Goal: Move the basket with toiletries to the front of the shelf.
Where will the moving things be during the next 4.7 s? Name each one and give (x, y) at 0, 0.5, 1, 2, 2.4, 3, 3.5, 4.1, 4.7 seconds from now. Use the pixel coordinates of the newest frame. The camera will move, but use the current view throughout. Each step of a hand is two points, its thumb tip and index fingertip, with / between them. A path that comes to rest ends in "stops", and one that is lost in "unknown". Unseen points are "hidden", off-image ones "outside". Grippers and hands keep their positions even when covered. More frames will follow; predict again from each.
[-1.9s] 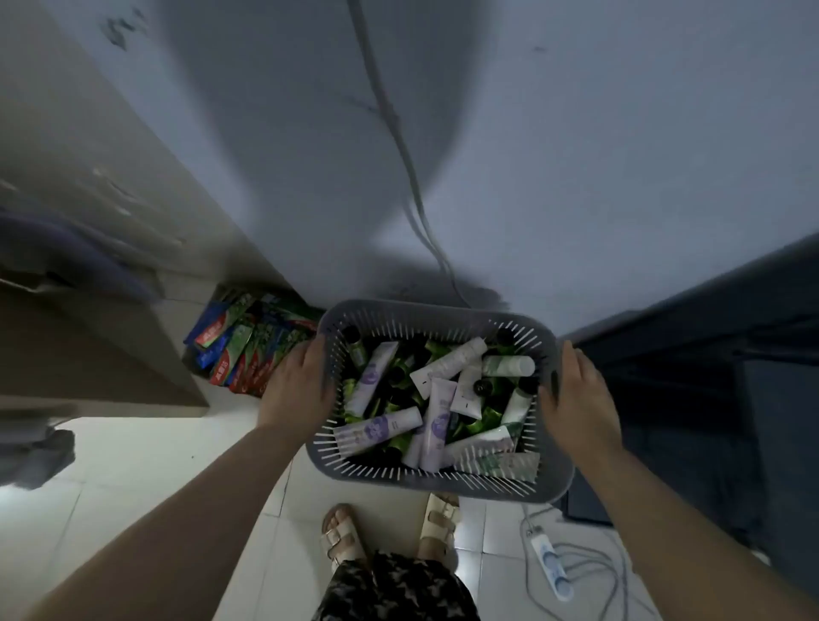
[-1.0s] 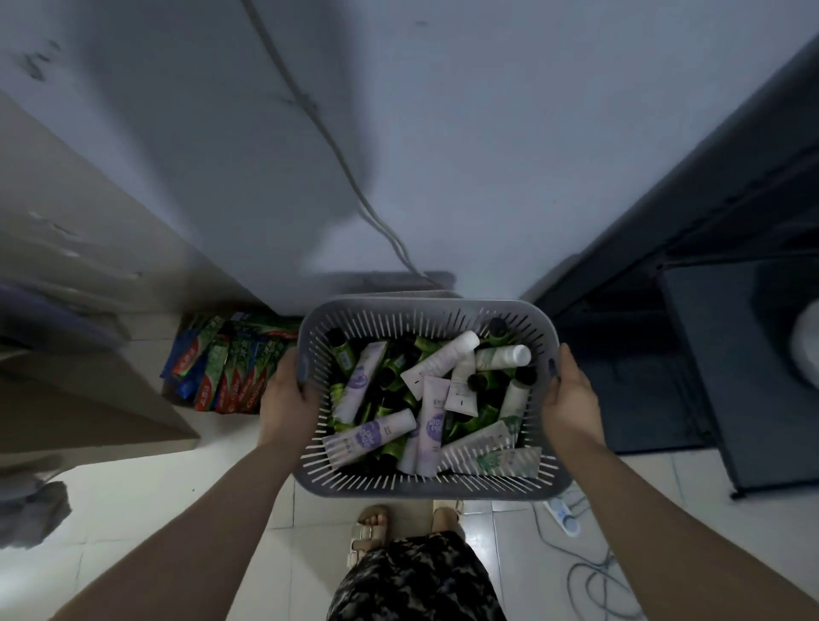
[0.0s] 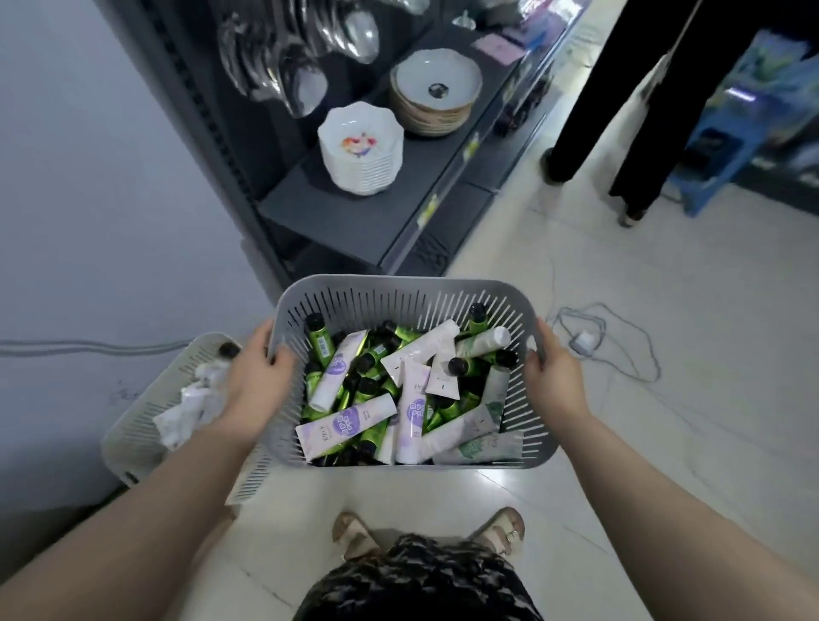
gray slotted plastic basket: (409, 371) (672, 371) outside outside outside outside outside outside outside
left hand: (282, 342)/(282, 314) (563, 299)/(561, 275) (752, 256)/(745, 239) outside outside outside outside outside outside
right hand: (534, 350)/(527, 311) outside outside outside outside outside outside outside outside

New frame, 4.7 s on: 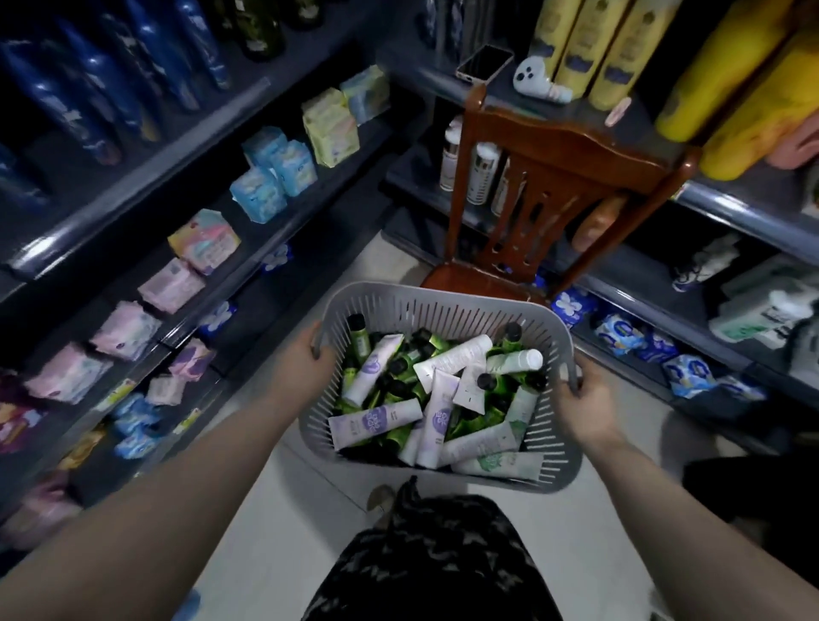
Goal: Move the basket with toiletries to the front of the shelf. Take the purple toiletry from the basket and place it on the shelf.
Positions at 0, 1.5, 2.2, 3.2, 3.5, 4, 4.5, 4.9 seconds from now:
gray slotted plastic basket: (442, 385) (475, 290) (465, 292) stops
pale purple cream tube: (376, 421) (376, 421) (431, 319) (434, 290) (431, 231) (298, 106) outside outside
pale purple cream tube: (438, 419) (438, 419) (438, 419) (467, 301) (487, 220) (392, 90) outside outside
left hand: (334, 338)/(323, 318) (415, 259)/(415, 251) (430, 303)/(433, 295) (427, 284)/(425, 280) (416, 227)/(418, 214) (292, 76)/(283, 60) outside outside
right hand: (555, 373)/(562, 354) (544, 310)/(561, 301) (485, 311)/(484, 294) (478, 283)/(481, 279) (491, 207)/(492, 202) (397, 73)/(396, 58) outside outside

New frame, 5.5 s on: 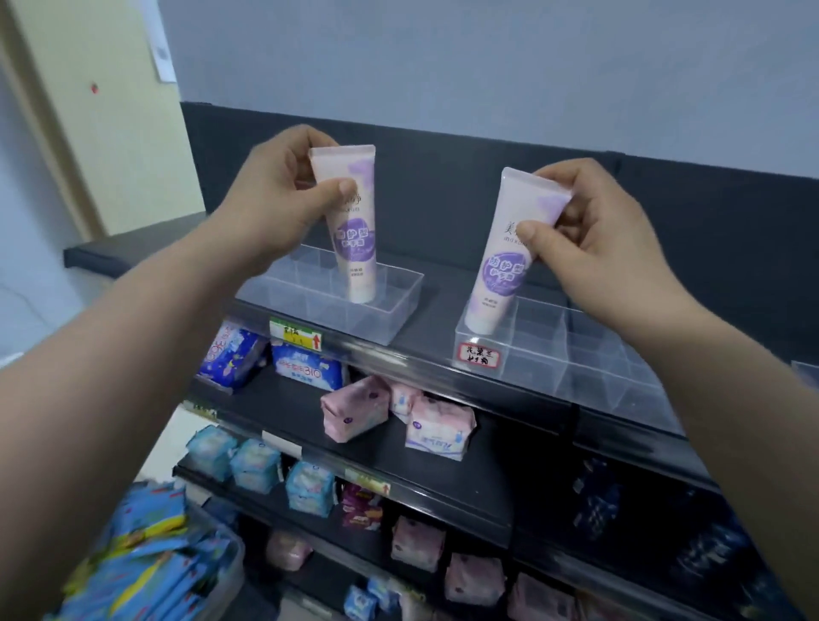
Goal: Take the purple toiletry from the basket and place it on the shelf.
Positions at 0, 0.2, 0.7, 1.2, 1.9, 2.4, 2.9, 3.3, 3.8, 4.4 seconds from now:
pale purple cream tube: (352, 223) (348, 217) (369, 261) stops
pale purple cream tube: (511, 252) (458, 219) (395, 222) (402, 251) stops
left hand: (353, 186)/(345, 162) (346, 183)/(342, 166) (377, 242)/(378, 229) (385, 250)/(385, 235) (421, 207)/(433, 172) (617, 351)/(646, 307) outside unknown
right hand: (522, 225)/(527, 184) (473, 199)/(476, 168) (409, 215)/(405, 194) (410, 241)/(408, 226) (471, 242)/(485, 197) (678, 376)/(719, 324) outside unknown

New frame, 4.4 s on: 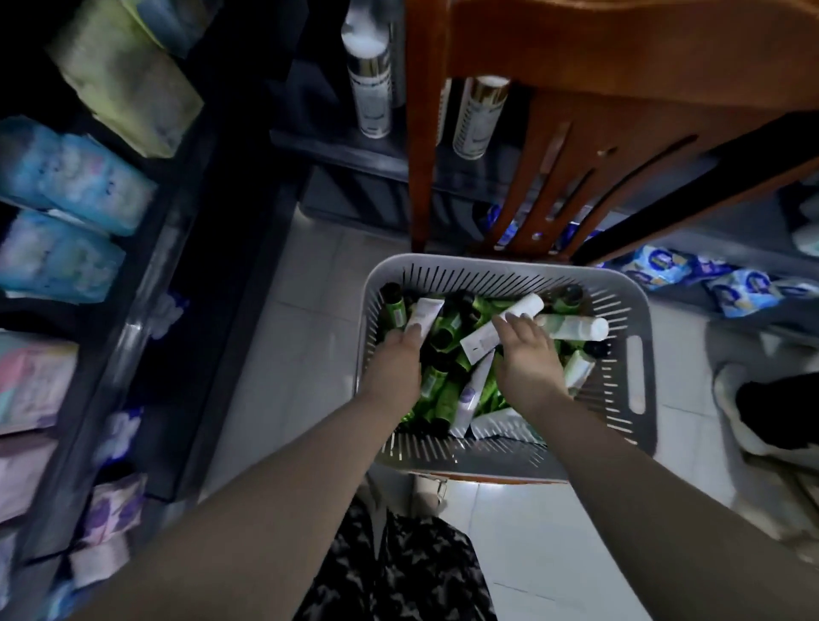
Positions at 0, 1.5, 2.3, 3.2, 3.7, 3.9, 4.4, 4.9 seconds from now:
pale purple cream tube: (420, 324) (380, 298) hidden hidden hidden hidden hidden hidden
pale purple cream tube: (500, 328) (518, 266) hidden hidden hidden hidden hidden hidden
left hand: (411, 365)/(418, 326) (457, 372)/(422, 309) unknown
right hand: (504, 352)/(499, 310) (488, 265)/(492, 195) unknown

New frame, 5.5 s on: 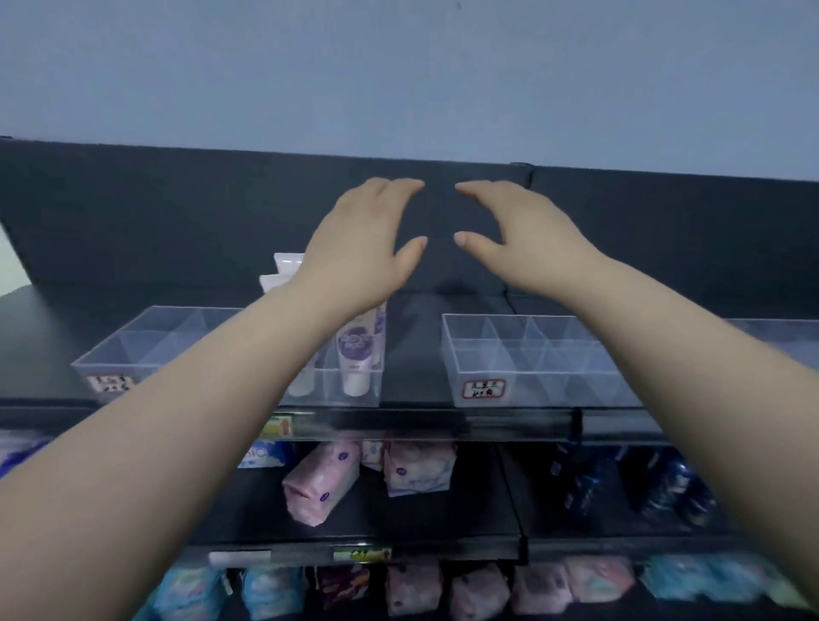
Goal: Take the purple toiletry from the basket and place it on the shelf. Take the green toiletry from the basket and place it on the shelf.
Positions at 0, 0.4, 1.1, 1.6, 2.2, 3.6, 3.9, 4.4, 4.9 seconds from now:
left hand: (420, 235)/(416, 177) (664, 329)/(664, 269) outside outside outside outside outside outside outside
right hand: (459, 231)/(459, 179) (739, 340)/(743, 283) outside outside outside outside outside outside outside

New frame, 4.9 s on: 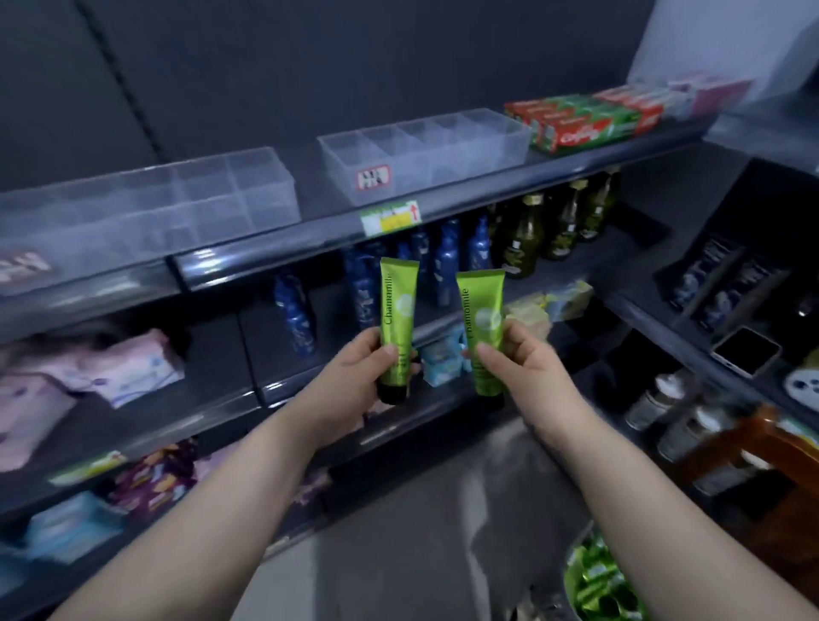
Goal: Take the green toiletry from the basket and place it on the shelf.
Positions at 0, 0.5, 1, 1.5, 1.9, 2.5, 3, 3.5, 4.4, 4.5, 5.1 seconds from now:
green tube with black cap: (397, 329) outside outside outside outside outside hidden hidden hidden hidden hidden
green tube with black cap: (484, 335) (141, 189) outside outside outside outside hidden hidden hidden hidden hidden
green tube with black cap: hidden hidden hidden hidden hidden hidden hidden hidden (645, 591) (641, 592) (678, 615)
left hand: (393, 345)/(408, 337) (41, 232)/(37, 206) outside outside outside (236, 219)/(226, 159) (549, 369)/(554, 325) (649, 520)/(658, 480) (606, 565)/(638, 565) (608, 566)/(635, 565) (602, 553)/(609, 539)
right hand: (475, 348)/(473, 336) (175, 214)/(162, 203) outside outside outside (270, 202)/(266, 143) (613, 388)/(625, 340) (755, 591)/(766, 549) (626, 600)/(637, 578) (624, 604)/(631, 583) outside

